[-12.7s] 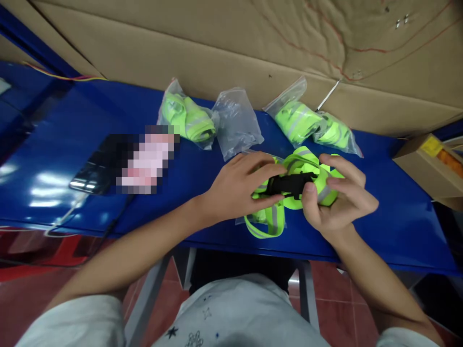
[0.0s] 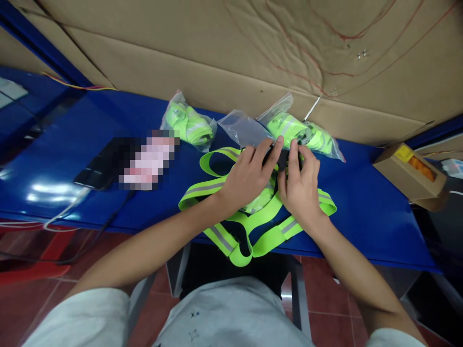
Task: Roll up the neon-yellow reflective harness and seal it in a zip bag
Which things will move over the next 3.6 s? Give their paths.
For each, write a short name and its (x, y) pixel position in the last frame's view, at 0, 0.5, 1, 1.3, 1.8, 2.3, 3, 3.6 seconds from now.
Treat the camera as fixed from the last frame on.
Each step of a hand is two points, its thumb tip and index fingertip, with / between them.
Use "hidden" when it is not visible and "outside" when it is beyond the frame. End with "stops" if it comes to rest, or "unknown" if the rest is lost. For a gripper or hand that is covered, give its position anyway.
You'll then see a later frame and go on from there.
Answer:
neon-yellow reflective harness: (257, 207) (264, 198) (266, 195) (270, 195) (271, 203) (269, 197) (273, 185) (274, 191)
left hand: (267, 165)/(282, 139) (280, 155)/(281, 122) (286, 174)/(283, 130) (290, 179)/(288, 170) (297, 206)/(294, 200) (291, 182)/(289, 163) (306, 196)/(302, 173) (308, 177)/(300, 177)
right hand: (282, 171)/(293, 137) (290, 170)/(284, 134) (292, 163)/(289, 165) (300, 167)/(293, 167) (327, 157)/(309, 172) (295, 161)/(274, 152) (293, 134)/(324, 166) (287, 152)/(281, 154)

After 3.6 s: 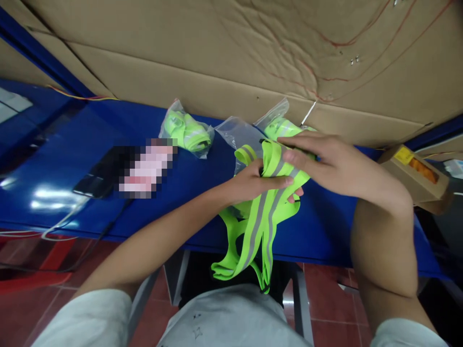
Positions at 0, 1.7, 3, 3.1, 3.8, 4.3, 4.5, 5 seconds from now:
neon-yellow reflective harness: (269, 198) (274, 175) (281, 157) (282, 153) (275, 158) (277, 163) (277, 164) (284, 165)
left hand: (303, 183)/(296, 182) (291, 202)/(302, 196) (290, 161)/(288, 163) (290, 161)/(285, 157) (297, 187)/(292, 179) (292, 195)/(290, 182) (291, 199)/(295, 184) (295, 206)/(301, 199)
right hand: (281, 158)/(276, 160) (273, 146)/(279, 141) (268, 156)/(273, 99) (269, 153)/(276, 98) (262, 156)/(270, 108) (269, 150)/(276, 133) (267, 148)/(280, 152) (279, 142)/(282, 149)

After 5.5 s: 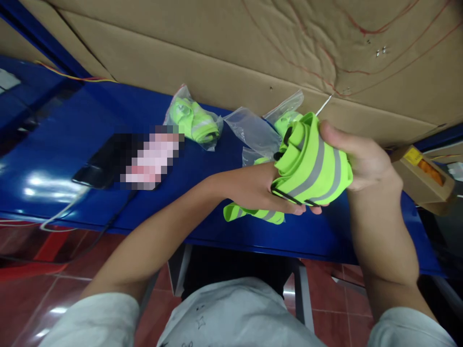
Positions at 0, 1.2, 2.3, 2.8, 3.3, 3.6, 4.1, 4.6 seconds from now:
neon-yellow reflective harness: (307, 166) (304, 145) (301, 175) (288, 169) (313, 168) (312, 157) (315, 149) (301, 159)
clear plastic zip bag: (250, 129) (250, 129) (250, 129) (250, 129) (250, 129) (266, 134) (252, 80) (286, 135)
left hand: (307, 219)/(323, 214) (309, 187)/(302, 184) (311, 199)/(297, 147) (308, 170)/(288, 148) (312, 151)/(307, 130) (259, 119)/(254, 140) (243, 111)/(237, 103) (279, 179)/(283, 113)
right hand: (308, 129)/(279, 149) (297, 144)/(303, 132) (309, 149)/(285, 163) (305, 162)/(279, 161) (293, 179)/(298, 161) (307, 157)/(306, 154) (321, 148)/(315, 141) (301, 161)/(295, 153)

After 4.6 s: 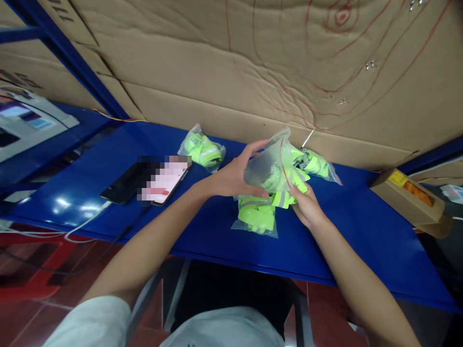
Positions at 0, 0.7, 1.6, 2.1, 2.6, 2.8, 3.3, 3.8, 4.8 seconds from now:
neon-yellow reflective harness: (288, 180) (299, 186) (289, 184) (287, 183) (286, 180) (286, 182) (277, 183) (271, 188) (238, 192)
clear plastic zip bag: (269, 162) (253, 180) (245, 178) (240, 177) (244, 181) (247, 184) (243, 188) (244, 190) (240, 192)
left hand: (269, 197)/(269, 145) (268, 202)/(277, 162) (278, 208)/(284, 168) (276, 203)/(284, 168) unknown
right hand: (286, 182)/(285, 176) (290, 188)/(294, 179) (279, 192)/(291, 172) (276, 193)/(289, 173) (292, 183)/(293, 169) (289, 190)/(301, 167) (278, 191)/(286, 164) (277, 192)/(279, 166) (274, 210)/(267, 204)

